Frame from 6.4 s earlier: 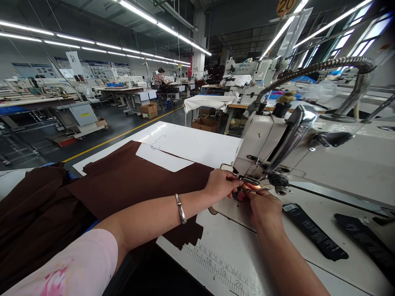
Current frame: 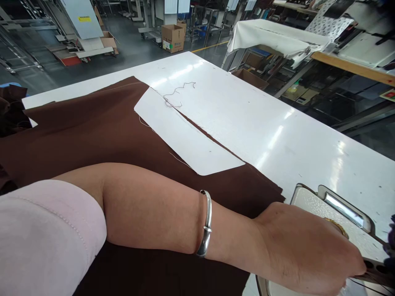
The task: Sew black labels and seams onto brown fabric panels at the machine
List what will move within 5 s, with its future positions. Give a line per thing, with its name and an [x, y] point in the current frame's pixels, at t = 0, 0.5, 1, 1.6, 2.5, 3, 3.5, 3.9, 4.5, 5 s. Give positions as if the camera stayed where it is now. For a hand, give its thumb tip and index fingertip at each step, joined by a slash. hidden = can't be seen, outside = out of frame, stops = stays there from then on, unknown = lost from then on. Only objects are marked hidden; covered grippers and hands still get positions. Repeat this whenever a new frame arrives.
thin dark sewing thread: hidden hidden [348, 284] outside outside [347, 280] [342, 276] [340, 274] [358, 293] [342, 276]
left hand: [325, 268]/[319, 277] [339, 268]/[321, 276] [351, 280]/[344, 277] outside/[358, 286] [364, 290]/[354, 285] [361, 289]/[351, 281] [355, 284]/[350, 283] [360, 289]/[351, 285] [362, 292]/[354, 282] [363, 294]/[358, 287]

